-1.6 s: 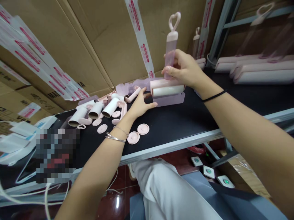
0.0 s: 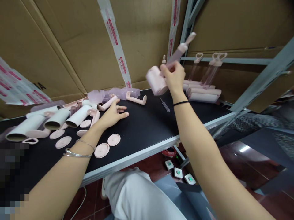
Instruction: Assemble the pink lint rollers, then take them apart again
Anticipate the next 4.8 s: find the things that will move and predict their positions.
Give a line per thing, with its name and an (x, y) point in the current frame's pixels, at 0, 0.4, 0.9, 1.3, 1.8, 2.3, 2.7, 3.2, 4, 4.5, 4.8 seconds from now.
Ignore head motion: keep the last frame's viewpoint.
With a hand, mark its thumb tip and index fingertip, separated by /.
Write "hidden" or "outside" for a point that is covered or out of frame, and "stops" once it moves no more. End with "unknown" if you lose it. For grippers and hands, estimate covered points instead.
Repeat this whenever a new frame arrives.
pink lint roller with heart handle: (162, 75) (176, 88) (175, 91) stops
translucent purple roller cover: (155, 83) (173, 94) (173, 97) stops
pink roller bracket: (136, 100) (136, 100) (129, 101) (131, 102) (141, 103) (144, 104) (136, 106) stops
translucent purple roller cover: (96, 97) (96, 97) (96, 97) (98, 98) (99, 96) (122, 108) (122, 108) (122, 108) hidden hidden hidden
white adhesive paper roll: (79, 116) (79, 116) (79, 116) (79, 116) (79, 116) (79, 116) (82, 113) (110, 95) (132, 111) (125, 109) (126, 109)
round pink end cap: (114, 140) (114, 140) (114, 140) (114, 140) (114, 140) (114, 140) (114, 141) (130, 91) (134, 80) (128, 98) (129, 97)
left hand: (130, 115)/(121, 100) (129, 114)/(122, 101) (127, 113)/(124, 103) (104, 106)/(98, 91) (104, 102)/(101, 97) (109, 100)/(110, 102) (91, 114)/(82, 110) (119, 102)/(108, 88) (138, 119)/(133, 103) (131, 114)/(123, 93) (131, 115)/(123, 94)
right hand: (162, 66)/(163, 70) (176, 85)/(183, 79) (135, 102)/(133, 96) (135, 105)/(131, 100) (143, 102)/(139, 100) (144, 96)/(140, 95) (109, 148)/(105, 138) (125, 93)/(126, 92) (137, 82)/(132, 77) (133, 101)/(118, 95) (132, 102)/(119, 93)

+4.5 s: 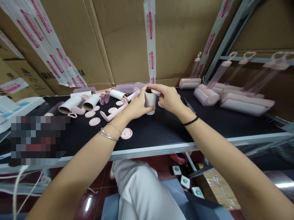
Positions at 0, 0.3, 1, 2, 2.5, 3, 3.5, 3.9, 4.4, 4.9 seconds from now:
pink roller bracket: (166, 101) (166, 101) (166, 101) (166, 101) (166, 101) (166, 101) (166, 101) (169, 101) (169, 86) (155, 91)
white adhesive paper roll: (150, 102) (151, 102) (152, 103) (149, 101) (140, 90) (146, 99) (146, 101) (146, 101) (148, 100) (145, 95)
round pink end cap: (155, 92) (156, 91) (155, 93) (152, 91) (137, 77) (149, 87) (147, 89) (147, 89) (150, 89) hidden
round pink end cap: (126, 133) (126, 133) (126, 133) (126, 133) (126, 133) (126, 133) (145, 112) (145, 113) hidden hidden
left hand: (154, 108)/(150, 87) (154, 110)/(150, 88) (156, 112)/(154, 91) (152, 109)/(152, 86) (149, 95)/(136, 73) (149, 104)/(149, 84) (149, 107)/(146, 88) (149, 108)/(145, 88) (151, 108)/(148, 86) (154, 100)/(148, 92)
right hand: (159, 96)/(146, 88) (158, 97)/(147, 86) (158, 102)/(147, 93) (131, 139)/(128, 138) (153, 96)/(150, 98) (145, 101)/(145, 93) (144, 103)/(146, 99) (166, 103)/(163, 100) (165, 80)/(163, 78) (153, 87)/(150, 83)

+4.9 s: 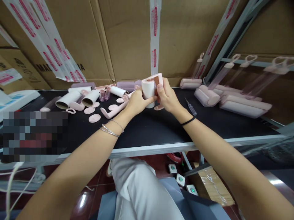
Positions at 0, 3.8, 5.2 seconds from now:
pink roller bracket: (160, 89) hidden (153, 141)
white adhesive paper roll: (148, 92) hidden (130, 120)
translucent handle with heart loop: (107, 94) (97, 93) (180, 117)
right hand: (157, 84)/(152, 81) (104, 89)/(105, 85) (156, 113)/(162, 118)

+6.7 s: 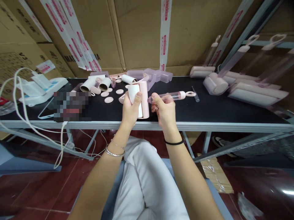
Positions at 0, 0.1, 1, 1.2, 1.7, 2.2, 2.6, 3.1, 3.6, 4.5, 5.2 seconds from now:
pink roller bracket: (145, 100) (144, 99) (126, 94) (131, 91) (166, 74) (162, 93) (163, 93) (162, 95) (161, 96) (239, 86) (247, 88)
translucent purple roller cover: (152, 79) (152, 79) (153, 92) (153, 105) (160, 104) (160, 106) (161, 106) (160, 107) (161, 107) (231, 96) hidden
white adhesive paper roll: (135, 99) (134, 99) (122, 100) (127, 99) (163, 82) (162, 99) (162, 99) (162, 101) (161, 102) hidden hidden
translucent handle with heart loop: (173, 97) (173, 96) (139, 67) (151, 68) (223, 26) (177, 55) (175, 55) (175, 57) (176, 60) (292, 41) (290, 62)
left hand: (139, 92)/(137, 91) (139, 92)/(136, 90) (107, 90)/(118, 87) (114, 90)/(126, 86) (166, 121)/(151, 89) (162, 117)/(150, 89) (161, 117)/(149, 89) (160, 116)/(149, 90) (160, 117)/(149, 91) (152, 101)/(143, 89) (159, 109)/(158, 106)
right hand: (152, 92)/(159, 100) (150, 91)/(157, 100) (149, 95)/(152, 100) (145, 93)/(151, 91) (167, 57)/(184, 65) (157, 78)/(167, 81) (157, 78)/(166, 81) (160, 79)/(167, 82) (161, 80)/(167, 83) (232, 79)/(251, 78) (224, 79)/(233, 67)

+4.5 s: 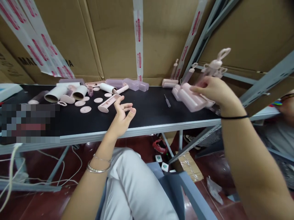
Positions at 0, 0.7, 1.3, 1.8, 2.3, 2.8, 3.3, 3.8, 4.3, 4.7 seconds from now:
pink roller bracket: (193, 95) (197, 97) (201, 98) stops
translucent handle with heart loop: (211, 70) (214, 82) stops
pink roller bracket: (109, 103) (109, 103) (111, 107) (134, 107) (134, 104) stops
white adhesive paper roll: (80, 93) (80, 93) (80, 93) (72, 90) (135, 89) (134, 93) (138, 92) (141, 92) (151, 93) (153, 94)
round pink end cap: (98, 100) (98, 100) (98, 100) (98, 100) (105, 99) (126, 85) (133, 83) (137, 83) hidden hidden
round pink end cap: (85, 109) (85, 109) (85, 109) (85, 109) (85, 109) (85, 109) (85, 109) (85, 109) (85, 113) (99, 108)
left hand: (134, 109)/(124, 98) (140, 115)/(139, 113) (102, 92)/(101, 90) (87, 90)/(75, 77) (109, 97)/(105, 94) (127, 81)/(127, 83) (134, 88)/(134, 81) (142, 94)/(140, 82) (90, 112)/(84, 111) (102, 112)/(100, 112)
right hand: (188, 90)/(198, 90) (184, 91)/(188, 83) (114, 104)/(111, 106) (137, 102)/(130, 96) (134, 96)/(134, 82) (133, 101)/(135, 88) (135, 99)/(137, 88) (137, 98)/(140, 87) (146, 90)/(154, 81) (151, 90)/(159, 83)

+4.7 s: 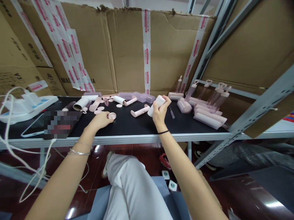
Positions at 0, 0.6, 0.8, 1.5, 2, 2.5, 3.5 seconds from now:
pink roller bracket: (140, 111) (140, 111) (140, 111) (140, 111) (150, 114) (154, 106) (144, 101)
white adhesive paper roll: (156, 106) (155, 102) (151, 103) (143, 102) (132, 106) (146, 106) (139, 102)
round pink end cap: (112, 116) (143, 104) (140, 104) hidden hidden hidden hidden
left hand: (114, 120)/(112, 120) (144, 106)/(147, 104) (144, 109)/(143, 96) (140, 102)/(134, 90) (136, 100)/(130, 95) (149, 111)/(146, 101) (142, 99)/(143, 100)
right hand: (155, 103)/(162, 97) (158, 99)/(166, 97) (154, 100)/(162, 97) (145, 107)/(148, 100) (149, 116)/(142, 113) (156, 107)/(156, 99) (144, 100)/(144, 95)

